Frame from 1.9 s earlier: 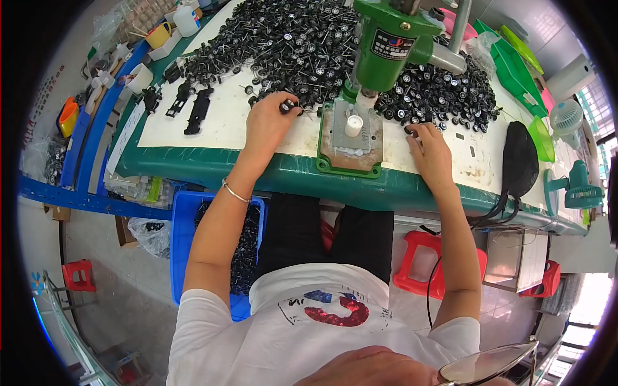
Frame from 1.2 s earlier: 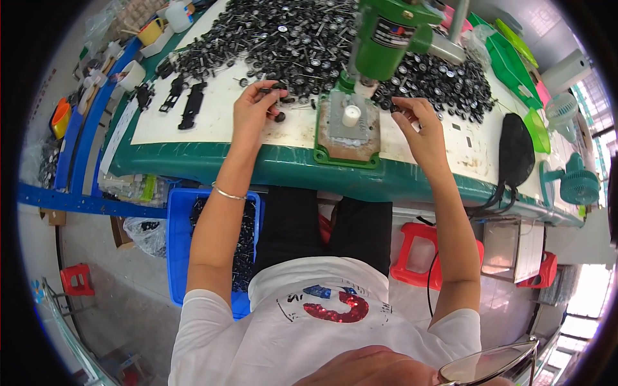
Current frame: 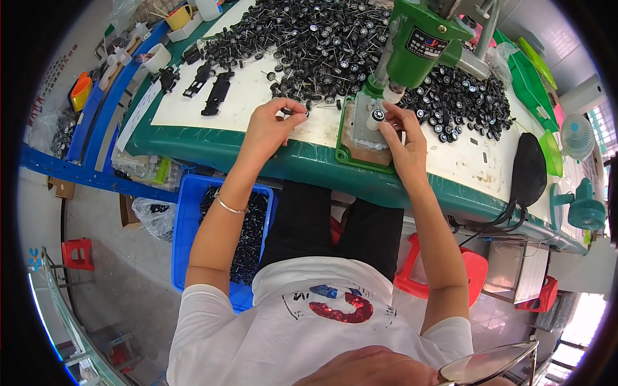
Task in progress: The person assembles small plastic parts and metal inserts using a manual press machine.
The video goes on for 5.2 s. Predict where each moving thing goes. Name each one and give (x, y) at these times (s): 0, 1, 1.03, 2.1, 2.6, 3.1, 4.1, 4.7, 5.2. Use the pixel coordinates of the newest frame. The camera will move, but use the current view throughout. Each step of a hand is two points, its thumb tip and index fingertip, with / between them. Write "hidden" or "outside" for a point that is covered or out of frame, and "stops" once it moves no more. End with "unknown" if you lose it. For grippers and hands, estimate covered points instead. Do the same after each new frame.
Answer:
metal press lever with red knob: (490, 27) (490, 27) (490, 27) (490, 27) (490, 27) (488, 33) (497, 44) (534, 57) (549, 56)
axle with two black wheels: hidden hidden hidden (342, 111) (356, 94) (358, 96) (356, 98) (348, 101) (345, 113)
black wheel with metal axle: (290, 112) (298, 104) (298, 105) (378, 104) (383, 99) (383, 104) (380, 105) (381, 106) (377, 114)
left hand: (303, 117)/(301, 112) (299, 110)/(302, 100) (300, 110)/(303, 100) (377, 110)/(374, 105) (386, 106)/(382, 101) (385, 107)/(381, 102) (381, 109)/(377, 103) (376, 108)/(376, 104) (368, 116)/(371, 108)
right hand: (382, 126)/(385, 107) (385, 127)/(384, 111) (385, 127)/(384, 111) (376, 126)/(382, 104) (477, 65)/(471, 55) unknown

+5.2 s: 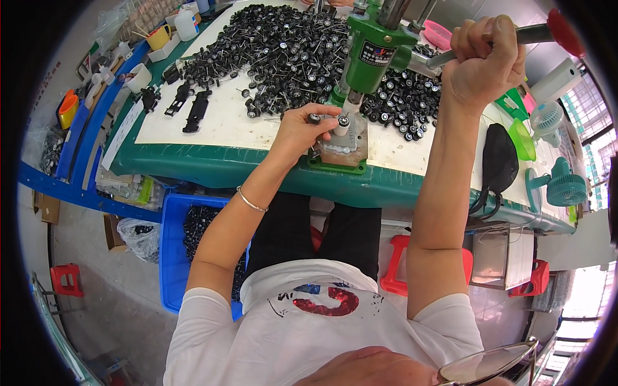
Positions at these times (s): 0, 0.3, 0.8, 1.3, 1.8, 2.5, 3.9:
metal press lever with red knob: (488, 41) (490, 47) (460, 31) (443, 21) (453, 21) stops
axle with two black wheels: (315, 122) (315, 124) (325, 117) (290, 136) (248, 170) hidden hidden
small black toy wheel: (343, 124) (343, 124) (331, 124) (317, 123) (263, 139) hidden hidden
black wheel with metal axle: (344, 120) (344, 121) (346, 112) (311, 111) (261, 144) hidden hidden
small black toy wheel: hidden hidden hidden hidden hidden (378, 116) (362, 119)
left hand: (335, 122)/(338, 115) (339, 124)/(341, 115) (346, 118)/(346, 113) (309, 112)/(315, 110) (264, 149)/(267, 155) (266, 127)/(266, 121) (291, 124)/(294, 121)
right hand: (498, 19)/(487, 41) (503, 19)/(493, 48) outside/(482, 6) outside (418, 83)/(412, 80) (375, 117)/(376, 111) (367, 119)/(365, 113)

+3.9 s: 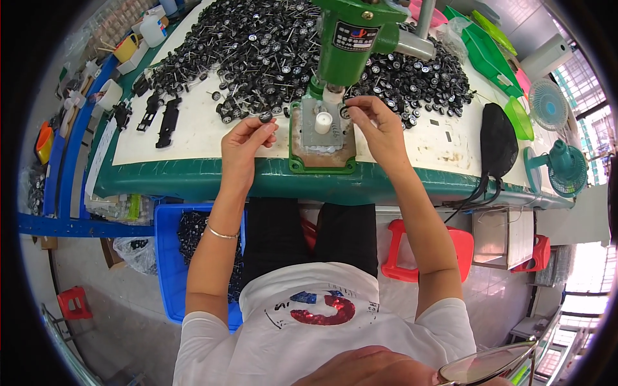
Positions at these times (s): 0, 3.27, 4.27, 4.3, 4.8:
metal press lever with red knob: (427, 15) (502, 20) outside outside outside
black wheel with metal axle: (266, 119) (330, 115) hidden hidden hidden
left hand: (268, 126)/(271, 122) (332, 117)/(331, 110) (170, 223)/(164, 217) (170, 221)/(163, 214) (220, 93)/(201, 80)
right hand: (352, 111)/(349, 104) outside/(508, 26) outside outside (408, 98)/(427, 85)

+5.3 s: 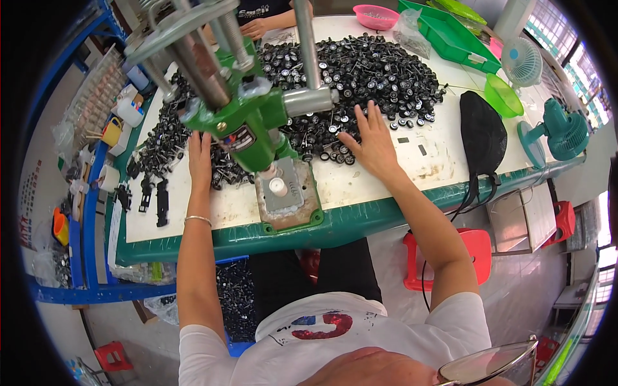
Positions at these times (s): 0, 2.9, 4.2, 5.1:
left hand: (209, 137)/(201, 129) (202, 165)/(195, 153) (213, 139)/(211, 133) (227, 132)/(223, 124)
right hand: (343, 135)/(364, 107) (410, 133)/(416, 123) (404, 104)/(408, 104) (332, 89)/(331, 87)

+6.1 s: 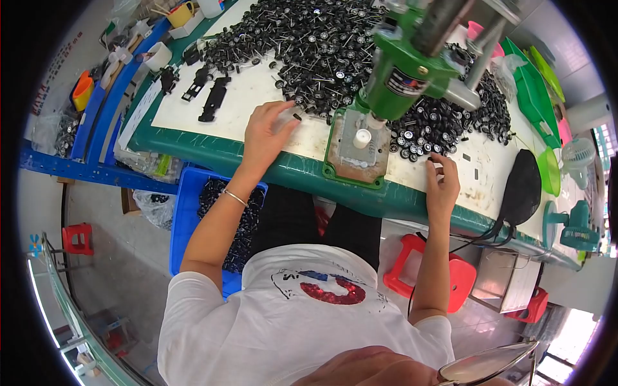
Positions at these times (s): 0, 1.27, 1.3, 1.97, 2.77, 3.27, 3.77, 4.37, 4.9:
metal press lever with red knob: (490, 43) (490, 43) (490, 43) (490, 43) (490, 43) (483, 56) (505, 69) (563, 117) (565, 123)
black wheel with metal axle: (294, 117) (314, 127) (315, 126) (348, 128) (369, 121) (368, 129) (368, 130) (371, 128) (374, 127)
small black toy wheel: hidden (404, 142) (405, 143) (366, 137) (365, 139) (365, 139) (365, 139) hidden hidden
left hand: (294, 120)/(290, 103) (312, 132)/(314, 123) (313, 132)/(315, 123) (346, 134)/(346, 126) (373, 129)/(371, 122) (372, 135)/(371, 128) (367, 133)/(366, 128) (363, 137)/(364, 129) (372, 132)/(373, 121)
right hand: (429, 165)/(433, 157) (393, 134)/(395, 125) (393, 133)/(396, 124) (368, 146)/(376, 133) (515, 59)/(499, 45) unknown

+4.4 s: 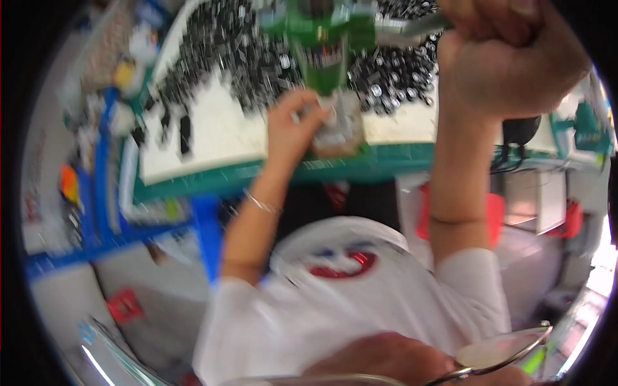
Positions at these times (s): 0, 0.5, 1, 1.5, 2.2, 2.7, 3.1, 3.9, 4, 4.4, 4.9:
metal press lever with red knob: (473, 12) (498, 23) outside outside outside stops
black wheel with metal axle: (328, 105) (331, 103) hidden hidden (285, 104) (282, 98) (268, 103) (272, 143) (269, 139) (256, 129) (260, 123)
small black toy wheel: hidden hidden hidden hidden hidden hidden hidden (365, 114) (368, 113) (372, 114) (321, 98)
black wheel with metal axle: hidden hidden hidden hidden hidden hidden hidden hidden (282, 133) (284, 116) (292, 107)
left hand: (323, 117)/(322, 109) (331, 108)/(328, 98) (333, 106)/(332, 100) (327, 98)/(326, 95) (287, 111)/(299, 111) (285, 101)/(301, 100) (277, 106)/(284, 100) (285, 143)/(284, 133) (286, 138)/(285, 127) (289, 119)/(288, 107) (294, 113)/(296, 106)

